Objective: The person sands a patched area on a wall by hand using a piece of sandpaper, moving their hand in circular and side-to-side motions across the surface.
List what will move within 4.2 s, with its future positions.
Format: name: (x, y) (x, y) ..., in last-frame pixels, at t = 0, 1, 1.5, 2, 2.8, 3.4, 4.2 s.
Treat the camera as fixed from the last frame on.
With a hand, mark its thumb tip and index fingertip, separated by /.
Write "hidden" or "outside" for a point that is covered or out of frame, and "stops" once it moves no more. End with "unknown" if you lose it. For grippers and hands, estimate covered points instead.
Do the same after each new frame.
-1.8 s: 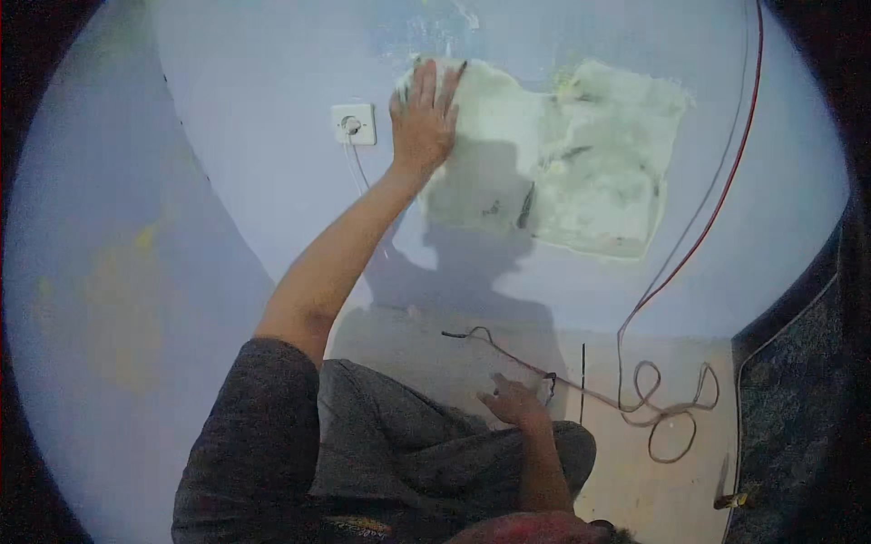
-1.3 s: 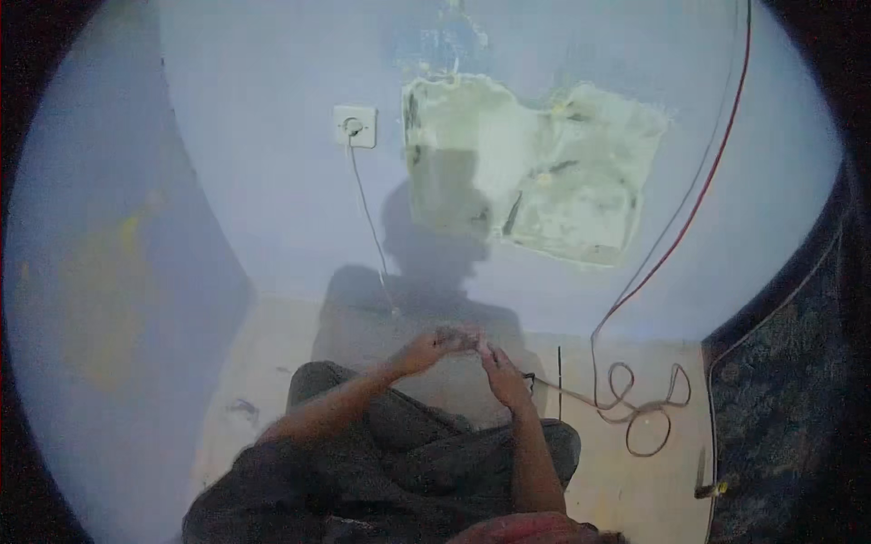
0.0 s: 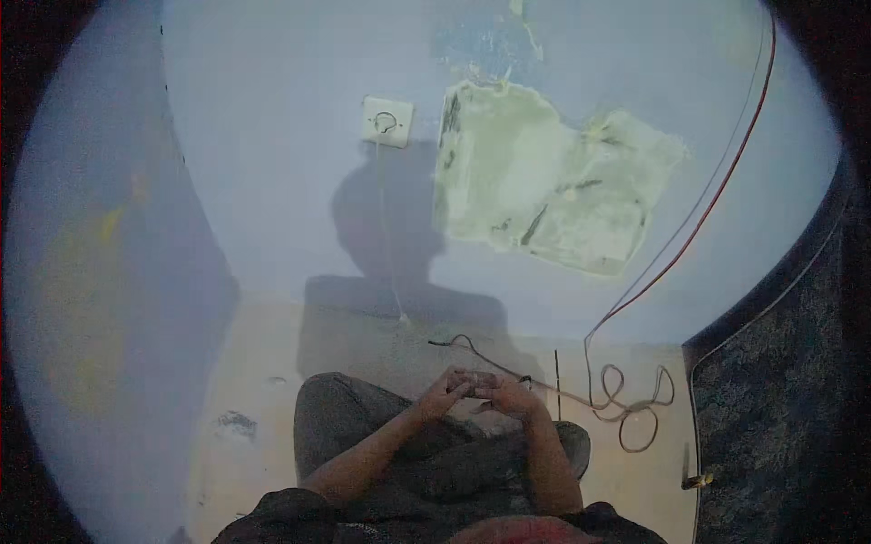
folded reddish-brown sandpaper: (471, 382) (512, 74) (497, 104) (512, 40) (488, 100) (468, 15) (475, 96)
left hand: (468, 384)/(465, 373) (450, 375)/(445, 366) (448, 372)/(443, 372) (428, 345)/(437, 349) (387, 340)/(402, 338) (390, 343)/(406, 344) (390, 340)/(401, 337)
right hand: (474, 391)/(464, 379) (509, 109)/(496, 72) (483, 126)/(484, 96) (517, 76)/(507, 35) (487, 132)/(480, 97) (458, 40)/outside (484, 124)/(469, 90)

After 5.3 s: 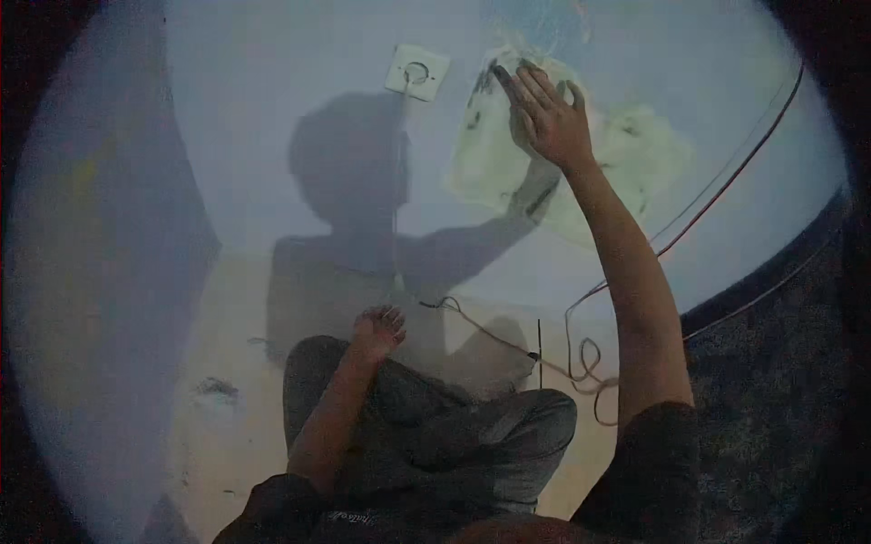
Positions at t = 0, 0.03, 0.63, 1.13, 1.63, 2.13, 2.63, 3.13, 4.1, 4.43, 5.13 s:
folded reddish-brown sandpaper: (519, 78) (525, 77) outside (518, 76) (541, 67) outside (502, 37) (524, 34) (499, 41) (515, 64) (558, 10)
left hand: (379, 307)/(391, 306) (379, 306)/(390, 305) (372, 308)/(388, 303) (374, 303)/(388, 303) (375, 298)/(391, 298) (376, 302)/(390, 303) (386, 302)/(401, 306) (391, 304)/(402, 307) (400, 306)/(410, 313) stops
right hand: (523, 103)/(512, 70) (527, 104)/(515, 72) (499, 32)/outside (519, 108)/(509, 74) (554, 102)/(537, 68) (545, 2)/outside (508, 69)/(497, 38) (548, 71)/(525, 37) (510, 71)/(494, 41) (534, 88)/(510, 60) (558, 38)/(559, 10)

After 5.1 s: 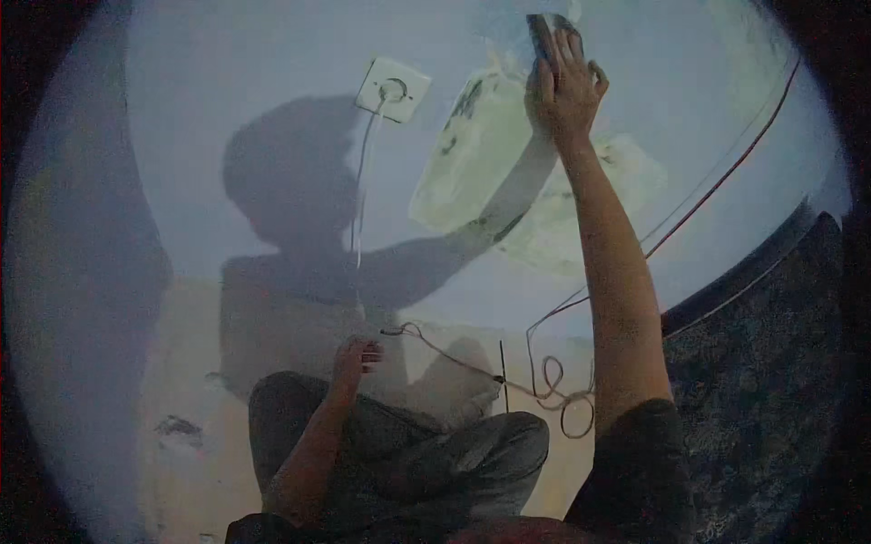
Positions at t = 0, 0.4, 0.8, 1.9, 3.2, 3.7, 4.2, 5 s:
folded reddish-brown sandpaper: (550, 33) (526, 99) (538, 56) (527, 89) (486, 79) outside (471, 48) outside
right hand: (545, 61)/(551, 32) (521, 123)/(513, 94) (559, 91)/(541, 58) (536, 121)/(524, 90) (505, 115)/(482, 86) (528, 13)/outside (495, 81)/(473, 49) (491, 8)/outside

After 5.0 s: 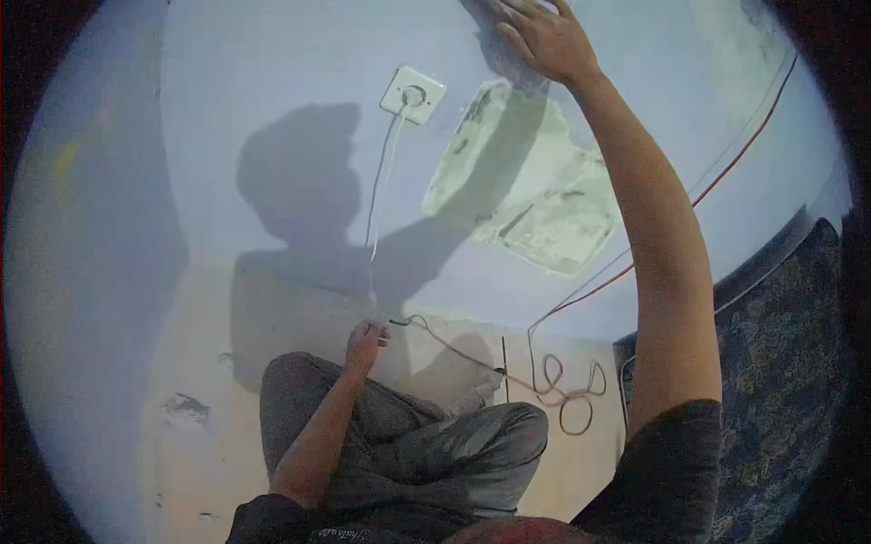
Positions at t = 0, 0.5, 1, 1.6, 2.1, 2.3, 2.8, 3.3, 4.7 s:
folded reddish-brown sandpaper: (495, 7) (479, 59) (476, 146) (428, 325) (392, 330) (388, 331) (404, 336) (395, 341) (444, 328)
left hand: (377, 324)/(383, 330) (380, 332)/(387, 339) (385, 331)/(389, 337) (410, 349)/(404, 332) (391, 335)/(388, 334) (390, 340)/(384, 333) (399, 340)/(402, 337) (401, 340)/(400, 339) (348, 329)/(363, 329)
right hand: (503, 24)/outside (472, 72)/(468, 42) (493, 169)/(491, 160) (452, 332)/(434, 322) (420, 344)/(405, 341) (449, 331)/(459, 320) (415, 341)/(434, 316) (398, 348)/(410, 328) (428, 335)/(433, 322)

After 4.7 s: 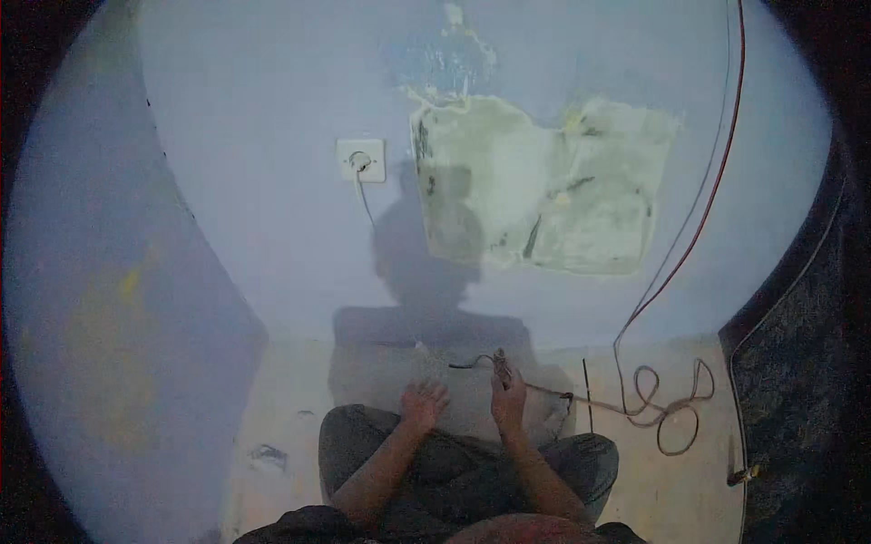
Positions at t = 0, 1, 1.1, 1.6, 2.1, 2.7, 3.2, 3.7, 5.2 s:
folded reddish-brown sandpaper: (502, 369) (438, 405) (438, 412) (435, 413) (445, 411) (437, 408) (428, 408) (464, 393) (468, 409)
left hand: (416, 381)/(435, 378) (426, 382)/(450, 382) (429, 385)/(455, 384) (426, 384)/(432, 380) (443, 386)/(444, 377) (419, 380)/(449, 382) (421, 383)/(450, 382) (466, 393)/(473, 388) (470, 421)/(466, 413)
right hand: (484, 378)/(493, 364) (432, 419)/(429, 404) (429, 426)/(430, 405) (429, 422)/(432, 405) (440, 415)/(441, 407) (439, 417)/(437, 395) (431, 419)/(434, 398) (472, 388)/(469, 388) (465, 407)/(470, 398)

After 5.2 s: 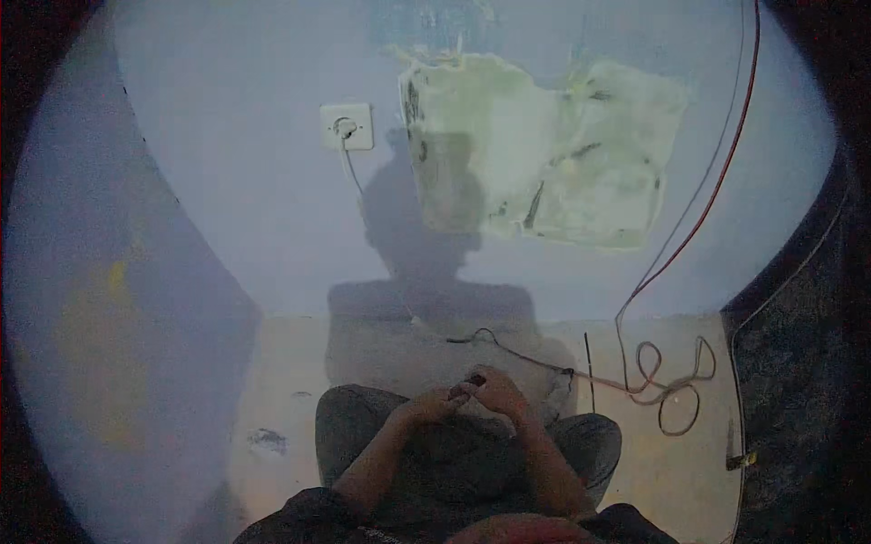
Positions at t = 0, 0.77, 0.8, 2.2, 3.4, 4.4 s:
folded reddish-brown sandpaper: (468, 386) (455, 362) (455, 360) outside outside outside
left hand: (471, 399)/(466, 390) (455, 380)/(457, 370) (453, 378)/(455, 368) outside outside (456, 4)/outside
right hand: (465, 384)/(471, 375) (462, 370)/(474, 359) (464, 366)/(474, 357) (474, 353)/(469, 345) (454, 375)/(455, 362) (448, 389)/(450, 379)

